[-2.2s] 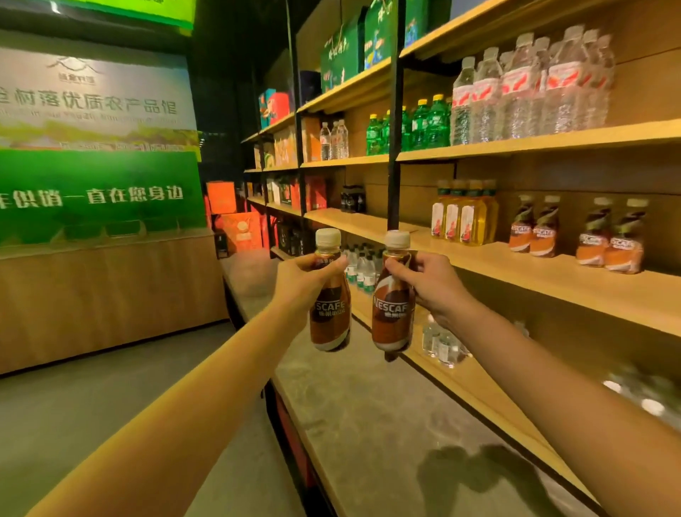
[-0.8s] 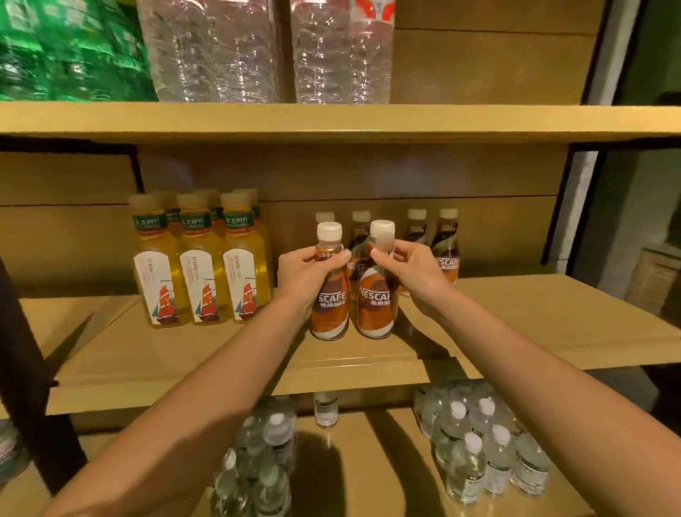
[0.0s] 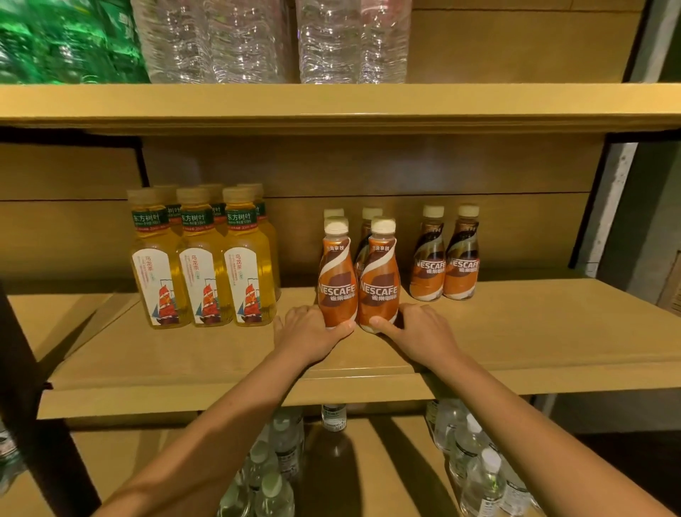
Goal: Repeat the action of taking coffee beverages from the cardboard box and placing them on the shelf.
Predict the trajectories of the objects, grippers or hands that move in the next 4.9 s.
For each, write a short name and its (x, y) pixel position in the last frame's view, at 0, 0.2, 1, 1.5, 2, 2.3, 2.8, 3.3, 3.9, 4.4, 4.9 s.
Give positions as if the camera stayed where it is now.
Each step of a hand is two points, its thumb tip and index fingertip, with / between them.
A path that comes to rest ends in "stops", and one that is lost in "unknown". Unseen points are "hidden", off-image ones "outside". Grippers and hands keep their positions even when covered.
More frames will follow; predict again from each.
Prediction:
left hand: (357, 318)/(331, 314) (353, 313)/(326, 309) (463, 346)/(431, 268) unknown
right hand: (367, 317)/(388, 324) (366, 310)/(383, 315) (472, 336)/(490, 313) unknown

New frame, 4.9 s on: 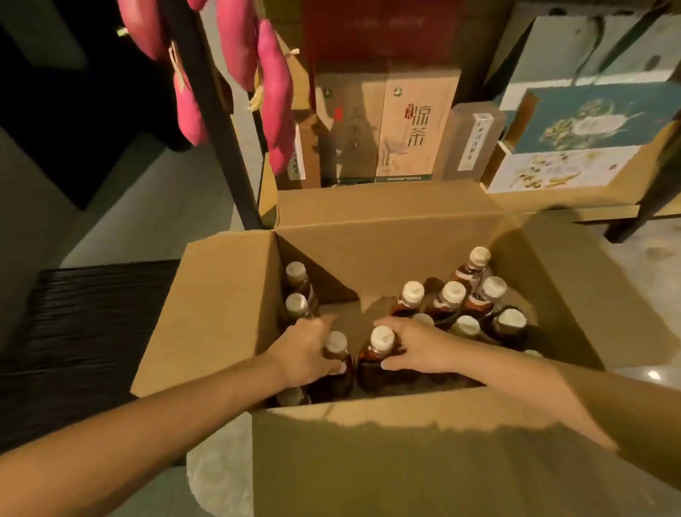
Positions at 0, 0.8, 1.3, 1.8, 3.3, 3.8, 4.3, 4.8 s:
Nescafe coffee bottle: (337, 366) (340, 361) (329, 324) outside hidden hidden hidden hidden
Nescafe coffee bottle: (376, 360) (378, 355) (377, 325) outside hidden hidden hidden hidden
left hand: (347, 363)/(342, 315) (349, 362)/(342, 342) (342, 323)/(341, 298) outside unknown
right hand: (378, 361)/(370, 318) (368, 358)/(363, 336) (365, 333)/(357, 299) outside unknown

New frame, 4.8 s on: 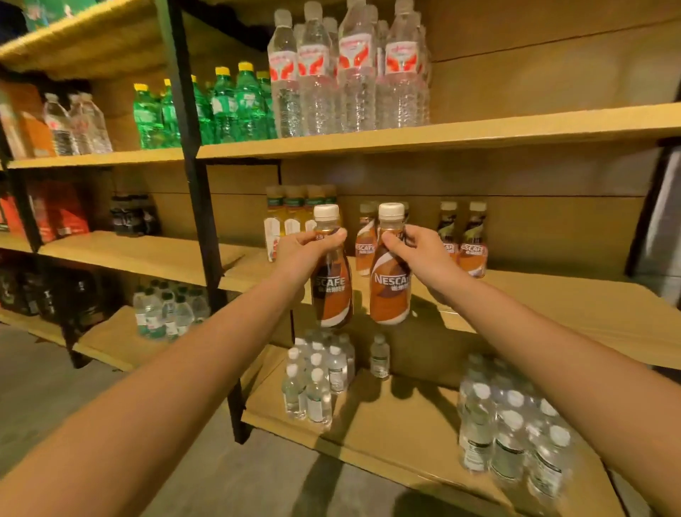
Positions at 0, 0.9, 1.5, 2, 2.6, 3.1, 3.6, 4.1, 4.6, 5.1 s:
Nescafe coffee bottle: (331, 269) (349, 243) (355, 247) (365, 250) (355, 244) (355, 244) hidden hidden hidden hidden
Nescafe coffee bottle: (390, 267) (375, 244) (379, 249) (387, 250) (381, 246) (381, 246) hidden hidden hidden hidden
left hand: (344, 231)/(339, 234) (365, 222)/(365, 221) (363, 236)/(354, 226) (367, 276)/(359, 269) (368, 270)/(357, 246) (521, 326)/(526, 275) unknown
right hand: (382, 233)/(380, 233) (375, 222)/(381, 218) (384, 234)/(405, 227) (377, 279)/(399, 284) (386, 280)/(415, 274) (529, 328)/(593, 295) unknown

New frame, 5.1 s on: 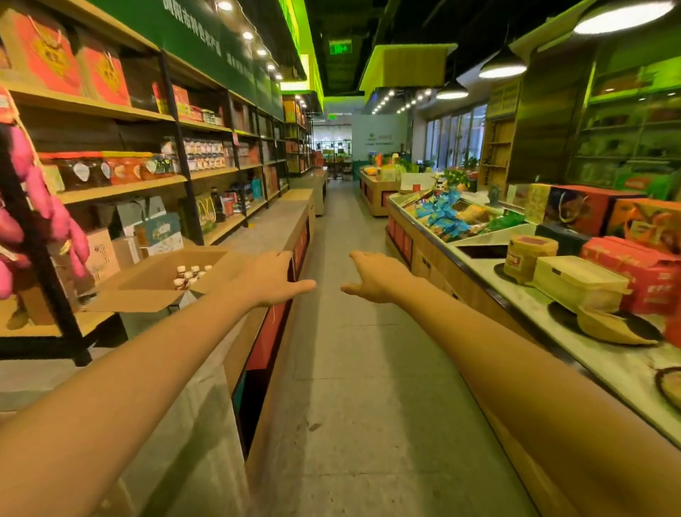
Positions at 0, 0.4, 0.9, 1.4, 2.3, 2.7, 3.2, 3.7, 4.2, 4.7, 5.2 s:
Nescafe coffee bottle: hidden hidden (187, 284) (187, 284) (182, 292) (182, 293) (170, 273) (136, 223) (115, 253) hidden hidden
Nescafe coffee bottle: hidden hidden hidden (200, 259) (191, 291) (189, 293) (178, 280) (134, 227) (68, 260) hidden hidden
left hand: (316, 281)/(289, 257) (295, 233)/(273, 219) (224, 224)/(206, 215) (189, 243)/(171, 239) (189, 290)/(177, 292) (190, 289)/(179, 291) (171, 270)/(161, 273) (130, 213)/(123, 215) (122, 202)/(111, 204) unknown
right hand: (338, 286)/(353, 256) (305, 230)/(309, 214) (233, 226)/(235, 213) (198, 244)/(200, 245) (189, 286)/(184, 288) (189, 289)/(182, 290) (178, 276)/(170, 276) (133, 215)/(128, 211) (99, 207)/(82, 215) unknown

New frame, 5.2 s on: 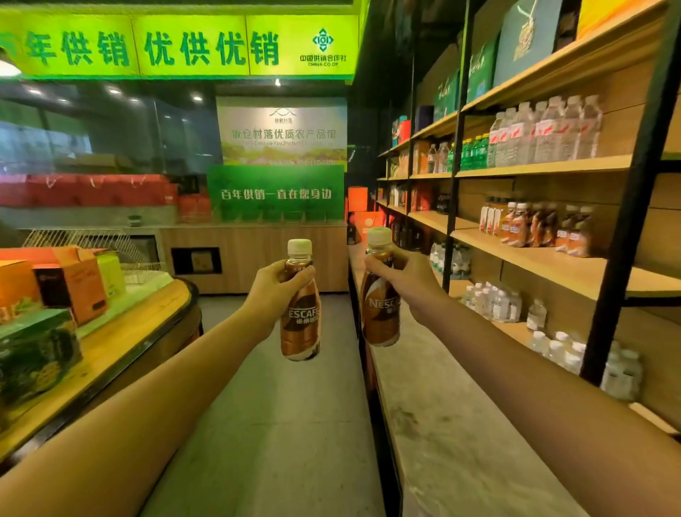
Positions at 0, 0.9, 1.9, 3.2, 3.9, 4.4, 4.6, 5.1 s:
Nescafe coffee bottle: (300, 302) (388, 238) (490, 217) (537, 229) (560, 233) (545, 227) stops
Nescafe coffee bottle: (380, 289) (424, 243) (511, 227) (556, 236) (573, 235) (558, 230) stops
left hand: (312, 267)/(311, 263) (396, 223)/(400, 222) (500, 206)/(509, 205) (533, 246)/(539, 245) (554, 250)/(560, 249) (539, 246)/(543, 234) (519, 239)/(529, 227) (498, 264)/(531, 256)
right hand: (364, 256)/(367, 254) (418, 225)/(422, 227) (510, 212)/(519, 214) (537, 248)/(559, 246) (554, 248)/(569, 254) (543, 242)/(566, 239) (532, 241)/(554, 235) (504, 270)/(530, 270)

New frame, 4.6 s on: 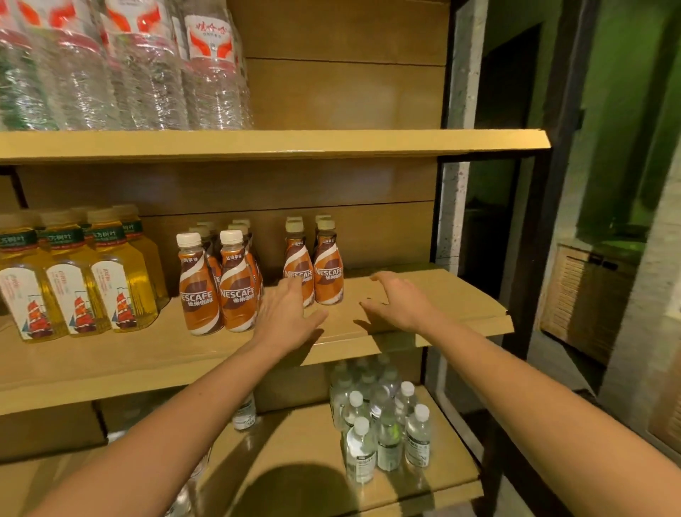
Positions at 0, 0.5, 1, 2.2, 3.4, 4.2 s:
left hand: (329, 307)/(308, 275) (598, 390)/(548, 326) outside outside outside outside
right hand: (360, 299)/(369, 272) (629, 393)/(654, 354) outside outside outside outside

